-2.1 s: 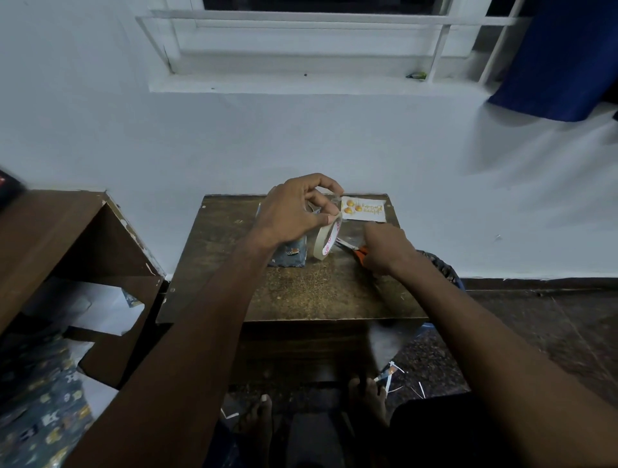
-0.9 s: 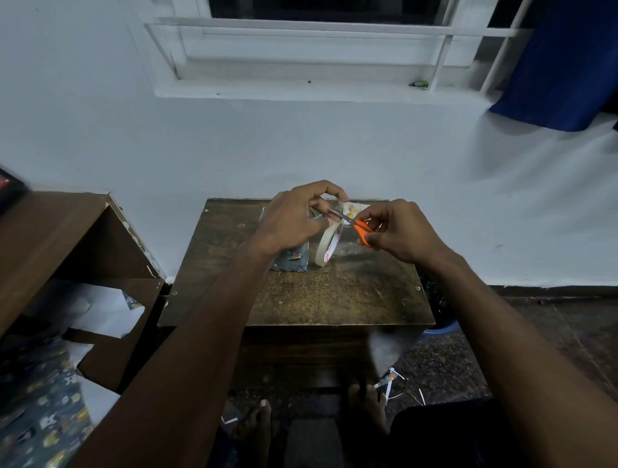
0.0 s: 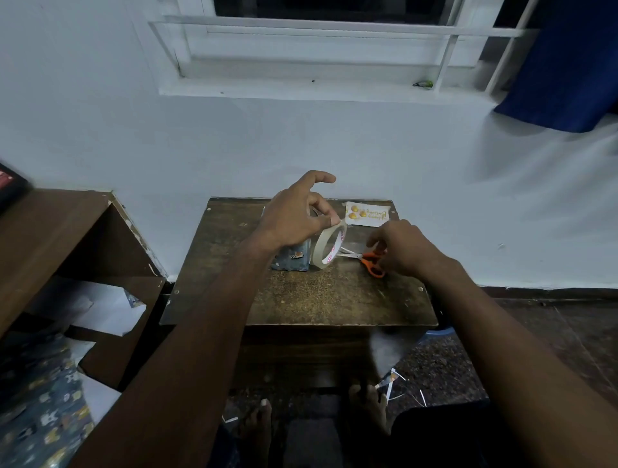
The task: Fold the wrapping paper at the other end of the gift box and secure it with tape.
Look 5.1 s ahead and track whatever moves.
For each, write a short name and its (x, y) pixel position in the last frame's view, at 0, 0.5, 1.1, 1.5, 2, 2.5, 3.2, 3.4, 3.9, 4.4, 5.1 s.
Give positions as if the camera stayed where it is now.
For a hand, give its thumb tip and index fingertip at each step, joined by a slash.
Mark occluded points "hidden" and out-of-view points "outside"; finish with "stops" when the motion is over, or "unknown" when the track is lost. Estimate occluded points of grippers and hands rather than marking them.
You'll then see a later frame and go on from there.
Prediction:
clear tape roll: (329, 245) (330, 246) (334, 221) (344, 252) (333, 258) stops
gift box in blue patterned paper: (293, 255) (293, 255) (293, 255) (293, 255) (291, 237) (289, 236) (289, 240) (291, 241) (295, 242) (296, 240) (296, 236)
left hand: (339, 219)/(333, 181) (339, 217)/(332, 171) (326, 187)/(320, 159) (303, 157)/(318, 151) (292, 156)/(313, 163) (277, 190)/(303, 205) (300, 198)/(302, 199) (308, 206)/(309, 206) (312, 204)/(312, 203) (305, 204)/(307, 207) (283, 185)/(294, 196)
right hand: (378, 261)/(370, 246) (341, 226)/(339, 236) (346, 231)/(339, 218) (330, 261)/(346, 248) (293, 250)/(307, 218) (288, 243)/(305, 216) (311, 217)/(309, 225) (311, 223)/(311, 231) (312, 224)/(310, 229) (309, 223)/(315, 233) (336, 251)/(334, 250)

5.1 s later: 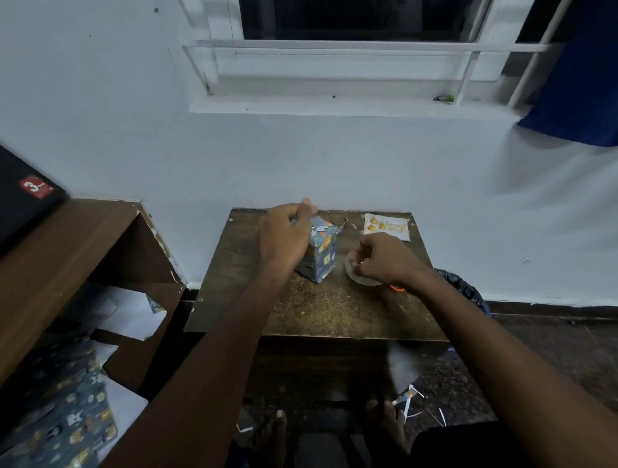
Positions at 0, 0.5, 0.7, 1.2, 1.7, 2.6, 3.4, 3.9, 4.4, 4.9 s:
clear tape roll: (364, 267) (363, 264) (361, 245) (363, 243) (353, 240) (354, 259) (355, 253) (357, 255) (355, 257) (350, 259)
orange-handled scissors: (395, 287) (395, 287) (395, 287) (395, 287) (395, 287) (387, 276) (394, 241) (385, 239) (387, 235) (384, 244)
left hand: (306, 199)/(316, 209) (333, 246)/(307, 200) (339, 226)/(307, 214) (341, 217)/(358, 212) (361, 210)/(361, 208) (360, 228)/(356, 214) (337, 226)/(359, 210) (339, 226)/(360, 212) (340, 227)/(360, 211) (337, 230)/(359, 195)
right hand: (357, 263)/(354, 262) (373, 276)/(370, 275) (375, 253)/(373, 252) (376, 227)/(368, 232) (364, 231)/(359, 229) (394, 267)/(384, 265) (401, 259)/(390, 241) (388, 256)/(376, 238) (389, 247)/(378, 235) (386, 261)/(374, 233)

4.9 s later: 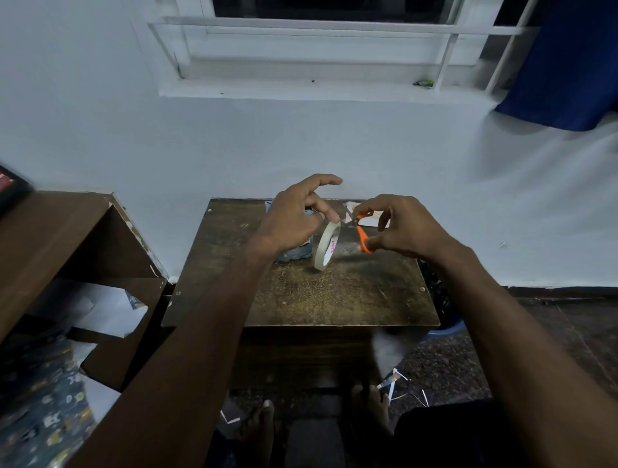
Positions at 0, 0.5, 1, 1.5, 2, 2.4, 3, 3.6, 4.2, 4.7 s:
clear tape roll: (327, 246) (327, 244) (324, 244) (333, 227) (342, 244) (340, 258) stops
orange-handled scissors: (360, 230) (364, 257) (340, 250) stops
gift box in blue patterned paper: (296, 246) (296, 246) (296, 246) (296, 246) (296, 246) (288, 230) (292, 231) (299, 229) stops
left hand: (317, 218)/(338, 182) (335, 220)/(333, 176) (335, 209)/(325, 165) (333, 202)/(311, 165) (303, 165)/(294, 155) (274, 156)/(282, 154) (280, 204)/(255, 171) (287, 222)/(298, 207) (287, 219)/(302, 205) (301, 205)/(300, 200)
right hand: (367, 248)/(355, 220) (377, 259)/(364, 247) (336, 225)/(327, 227) (343, 222)/(334, 214) (353, 259)/(347, 247) (291, 234)/(304, 196) (295, 225)/(303, 194) (305, 233)/(309, 204) (309, 209)/(309, 206) (304, 221)/(310, 206)

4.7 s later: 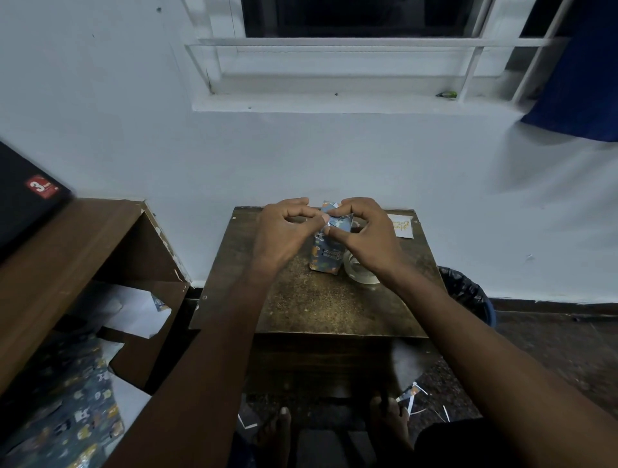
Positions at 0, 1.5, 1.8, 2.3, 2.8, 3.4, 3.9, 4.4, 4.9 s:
gift box in blue patterned paper: (329, 239) (326, 250) (327, 252) (328, 250) (339, 226) (342, 225) (339, 232) (342, 233) (346, 226)
left hand: (325, 215)/(324, 210) (326, 230)/(326, 207) (324, 218)/(325, 212) (290, 218)/(294, 216) (290, 236)/(304, 228) (294, 248)/(310, 241) (329, 227)/(327, 211) (349, 240)/(335, 228) (352, 252)/(345, 213)
right hand: (327, 231)/(334, 215) (332, 241)/(336, 217) (333, 242)/(335, 218) (334, 242)/(335, 218) (361, 212)/(360, 211) (365, 211)/(364, 209) (360, 224)/(354, 204) (362, 225)/(353, 209) (367, 219)/(357, 210)

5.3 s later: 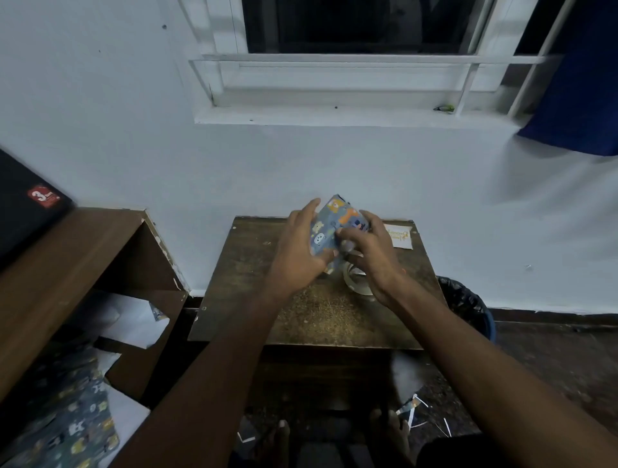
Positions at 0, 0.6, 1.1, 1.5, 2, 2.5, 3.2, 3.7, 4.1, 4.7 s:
gift box in blue patterned paper: (337, 231) (339, 225) (341, 229) (332, 230) (303, 252) (299, 268) (294, 263) (290, 277) (290, 271) (286, 268)
left hand: (334, 250)/(316, 202) (342, 257)/(328, 206) (340, 255)/(328, 205) (331, 234)/(317, 211) (264, 210)/(287, 244) (284, 235)/(281, 257) (273, 253)/(271, 237) (288, 251)/(300, 238) (272, 246)/(257, 252) (262, 251)/(239, 257)
right hand: (338, 234)/(348, 217) (355, 253)/(351, 200) (355, 235)/(351, 204) (355, 221)/(346, 208) (315, 235)/(331, 236) (300, 273)/(317, 237) (318, 261)/(311, 254) (305, 287)/(317, 234) (282, 275)/(300, 246) (299, 286)/(294, 244)

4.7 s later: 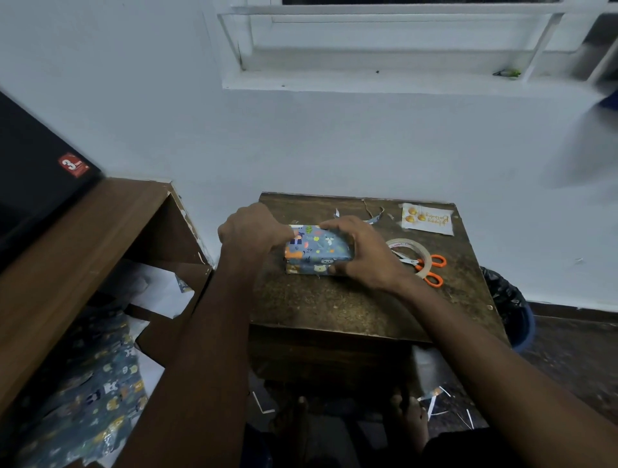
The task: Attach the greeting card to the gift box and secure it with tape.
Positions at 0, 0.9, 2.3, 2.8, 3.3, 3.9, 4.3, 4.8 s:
white birthday card with gold balloons: (427, 219) (449, 211) (338, 206) (305, 215) (337, 209) (329, 222) (319, 228) (320, 237)
left hand: (291, 230)/(266, 236) (426, 231)/(417, 199) (311, 231)/(307, 191) (288, 197)/(306, 190) (306, 212)/(324, 200) (318, 249)/(315, 214) (300, 256)/(308, 222) (303, 266)/(305, 220)
right hand: (329, 269)/(325, 225) (440, 230)/(443, 209) (364, 209)/(366, 187) (325, 228)/(326, 223) (345, 207)/(353, 208) (338, 222)/(343, 216) (334, 223)/(339, 216) (326, 258)/(329, 219)

